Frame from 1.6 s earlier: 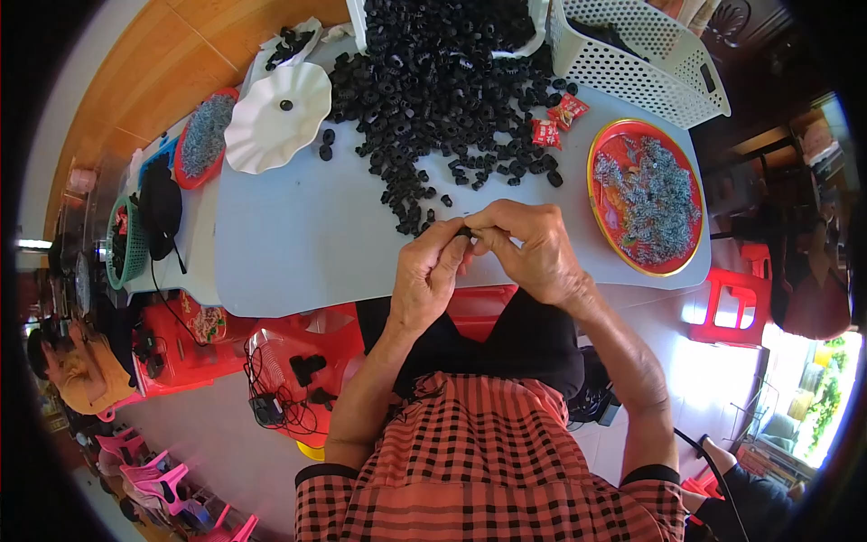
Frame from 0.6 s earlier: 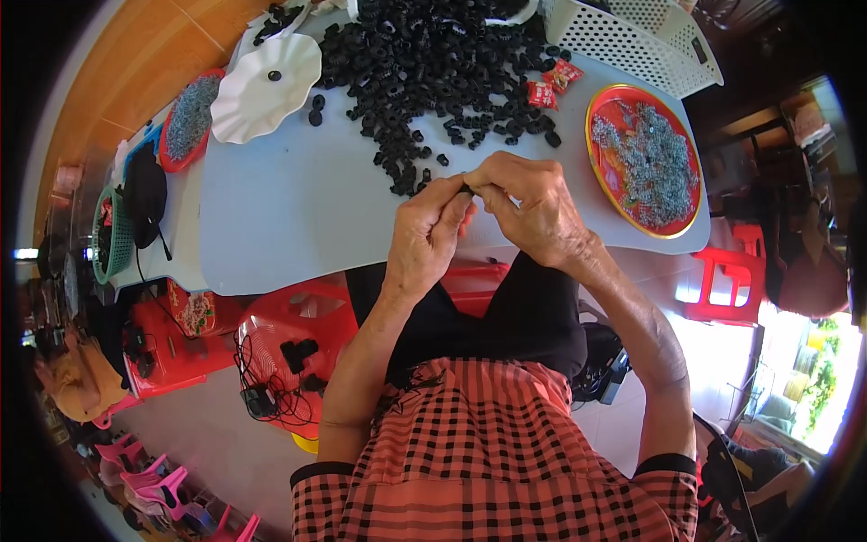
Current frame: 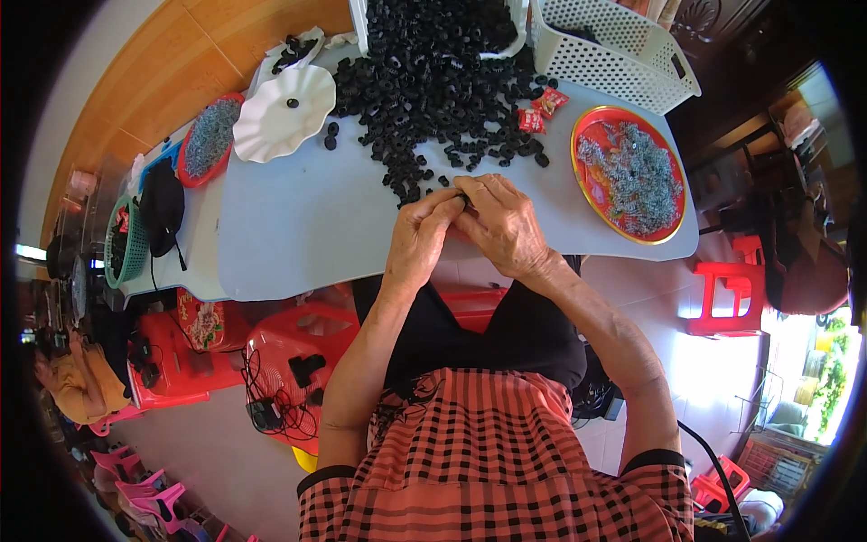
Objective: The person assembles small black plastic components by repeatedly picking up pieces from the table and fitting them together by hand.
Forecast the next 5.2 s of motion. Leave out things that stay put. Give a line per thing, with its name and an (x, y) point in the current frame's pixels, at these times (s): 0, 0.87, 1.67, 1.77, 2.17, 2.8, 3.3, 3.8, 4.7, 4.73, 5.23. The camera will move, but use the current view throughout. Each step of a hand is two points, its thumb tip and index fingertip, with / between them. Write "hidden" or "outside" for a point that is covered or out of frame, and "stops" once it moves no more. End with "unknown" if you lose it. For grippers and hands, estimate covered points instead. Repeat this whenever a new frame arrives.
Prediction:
black plastic oval housing: (465, 201) (500, 151) hidden hidden hidden hidden hidden hidden hidden hidden hidden
black plastic oval housing: hidden hidden (453, 124) (455, 131) (463, 228) (440, 208) (448, 201) (455, 209) (463, 209) (464, 207) (454, 215)
left hand: (452, 201)/(467, 201) (441, 199)/(462, 212) (466, 219)/(479, 221) (460, 214)/(468, 208) (472, 236)/(463, 216) (435, 210)/(443, 204) (442, 204)/(448, 193) (453, 215)/(455, 201) (464, 214)/(464, 204) (464, 214)/(465, 204) (455, 218)/(459, 211)
right hand: (461, 215)/(460, 178) (503, 162)/(506, 131) (460, 132)/(453, 118) (461, 143)/(455, 129) (475, 232)/(478, 228) (491, 184)/(490, 177) (615, 161)/(609, 159) (597, 161)/(592, 159) (592, 174)/(594, 170) (584, 176)/(585, 171) (484, 216)/(477, 204)

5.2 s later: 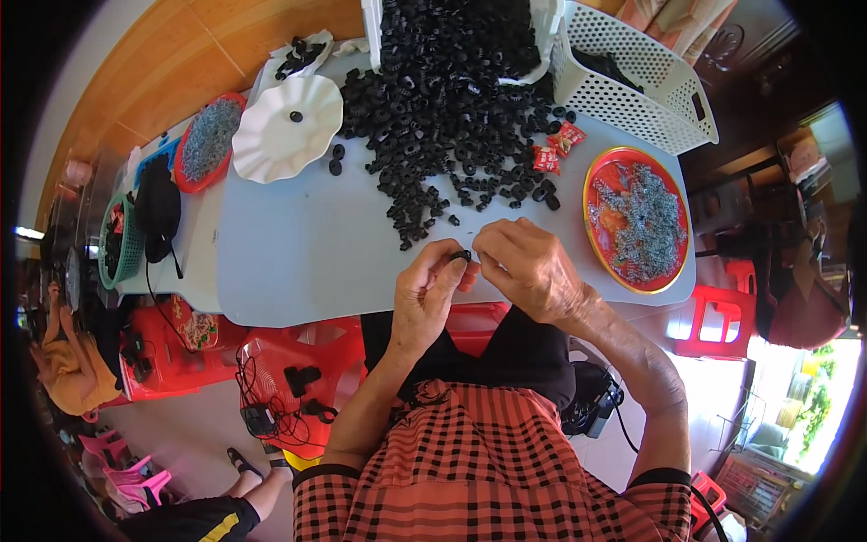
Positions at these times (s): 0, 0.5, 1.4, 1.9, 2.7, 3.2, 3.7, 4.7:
black plastic oval housing: (461, 256) (463, 270) (463, 252) (469, 251) (475, 247) stops
small black plastic insert: (454, 220) (454, 220) (471, 251) (477, 249) (481, 248) (483, 244) (483, 240) hidden
left hand: (462, 261)/(466, 251) (462, 276)/(466, 265) (464, 255)/(475, 248) (466, 253)/(476, 250) (476, 252)/(483, 242) stops
right hand: (491, 261)/(485, 250) (477, 262)/(470, 255) (475, 246)/(468, 246) (484, 246)/(476, 241) (493, 249)/(483, 240) (495, 246)/(487, 238) stops

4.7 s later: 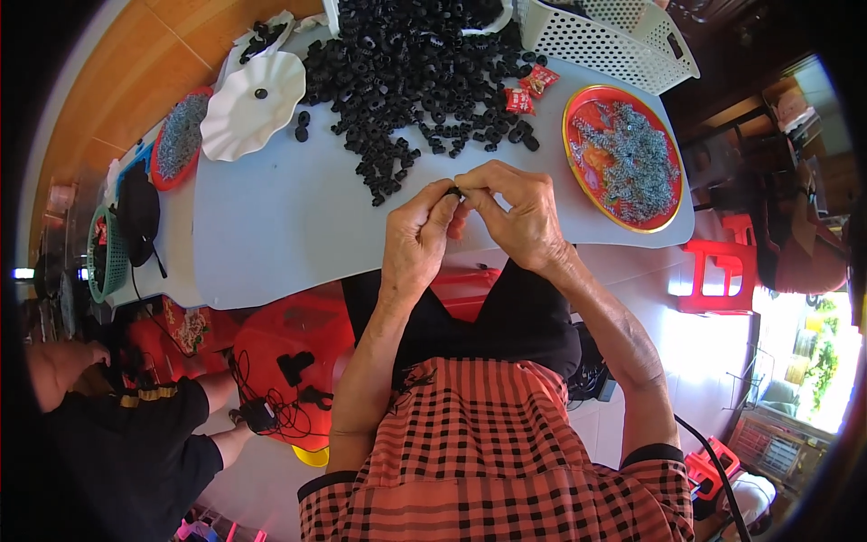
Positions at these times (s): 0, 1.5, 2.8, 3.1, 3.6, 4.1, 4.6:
black plastic oval housing: hidden hidden hidden hidden (405, 146) (446, 197) (454, 202)
left hand: (455, 196)/(464, 187) (438, 190)/(452, 207) (429, 218)/(439, 218) (427, 216)/(440, 218) (408, 207)/(417, 193) (448, 202)/(454, 192) (457, 209)/(462, 196)
right hand: (470, 192)/(463, 181) (444, 219)/(449, 179) (396, 142)/(381, 130) (386, 135)/(381, 132) (417, 156)/(403, 138) (505, 200)/(499, 175) (597, 152)/(598, 153)

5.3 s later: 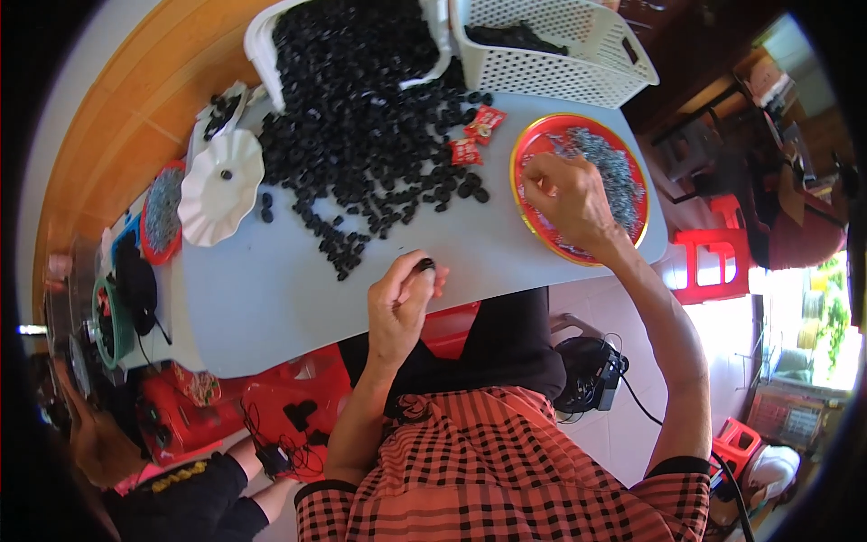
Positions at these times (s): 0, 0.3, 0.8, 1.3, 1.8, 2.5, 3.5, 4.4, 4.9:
black plastic oval housing: (425, 264) (432, 263) (434, 263) (402, 278) (400, 272) (412, 264) (413, 269) (417, 266) (420, 263)
small black plastic insert: hidden hidden hidden hidden (397, 248) (439, 253) (426, 265) stops
left hand: (429, 274)/(432, 257) (435, 274)/(437, 257) (438, 272)/(443, 254) (406, 289)/(408, 273) (401, 281)/(410, 264) (409, 272)/(421, 259) (417, 276)/(417, 265) (417, 270)/(425, 260) (421, 269)/(423, 257)
right hand: (529, 186)/(534, 184) (456, 254)/(446, 244) (444, 261)/(429, 249) (368, 222)/(360, 215) (409, 249)/(404, 240) (440, 262)/(437, 253) (438, 272)/(423, 256) (439, 261)/(426, 256) (438, 260)/(425, 255)

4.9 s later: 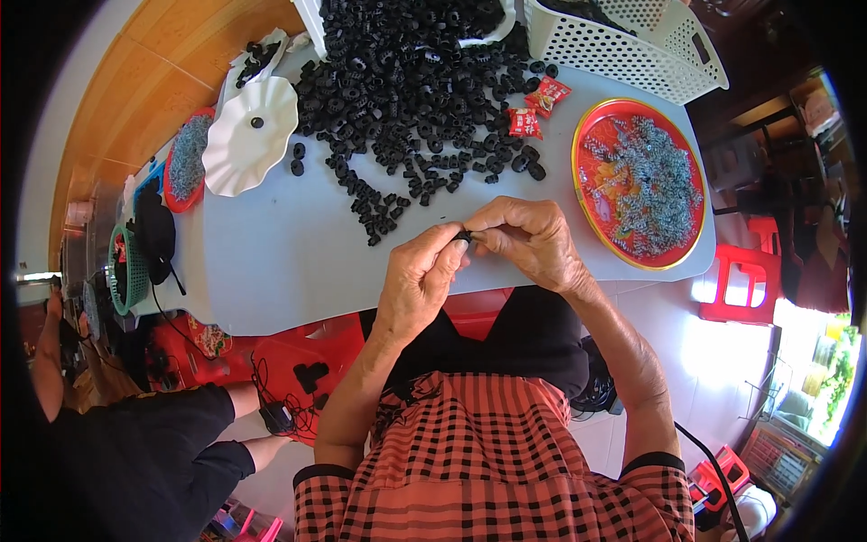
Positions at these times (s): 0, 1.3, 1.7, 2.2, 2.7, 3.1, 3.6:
black plastic oval housing: (462, 236) (463, 223) (464, 228) (501, 177) hidden hidden hidden
left hand: (462, 242)/(466, 230) (455, 229)/(466, 226) (454, 225)/(465, 235) (438, 230)/(470, 247) (411, 265)/(434, 268) (411, 238)/(426, 237) (387, 246)/(398, 242)
right hand: (482, 235)/(469, 228) (461, 247)/(460, 204) (460, 248)/(463, 213) (500, 191)/(498, 153) (422, 180)/(400, 157) (422, 212)/(405, 194) (469, 252)/(461, 240)

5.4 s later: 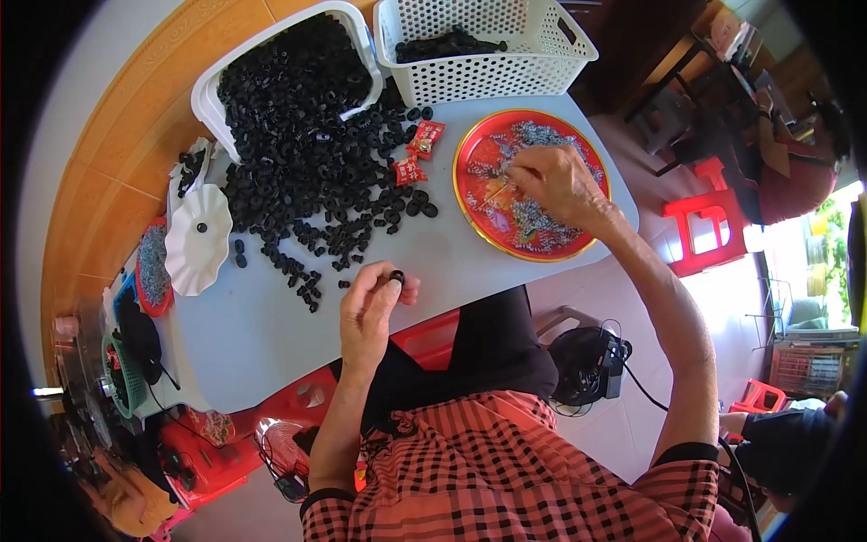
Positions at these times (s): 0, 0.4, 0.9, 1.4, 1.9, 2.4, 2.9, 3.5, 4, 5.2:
black plastic oval housing: (396, 276) (402, 279) (408, 277) (384, 290) (383, 299) (381, 302) (361, 318) (365, 303) (373, 291) (376, 291)
small black plastic insert: (344, 285) (344, 285) (344, 285) (344, 285) (344, 285) (344, 285) (344, 285) (360, 297) (370, 287) (374, 291)
left hand: (392, 281)/(399, 270) (400, 283)/(404, 273) (407, 284)/(410, 275) (378, 296)/(389, 283) (380, 306)/(390, 291) (380, 309)/(387, 293) (364, 327)/(369, 309) (363, 309)/(373, 292) (372, 296)/(381, 283) (375, 294)/(385, 280)
right hand: (517, 177)/(521, 177) (495, 199)/(496, 195) (504, 197)/(504, 192) (398, 271)/(390, 260) (385, 292)/(379, 282) (382, 293)/(380, 284) (372, 286)/(358, 275) (371, 289)/(366, 285) (383, 280)/(377, 277) (388, 282)/(380, 282)

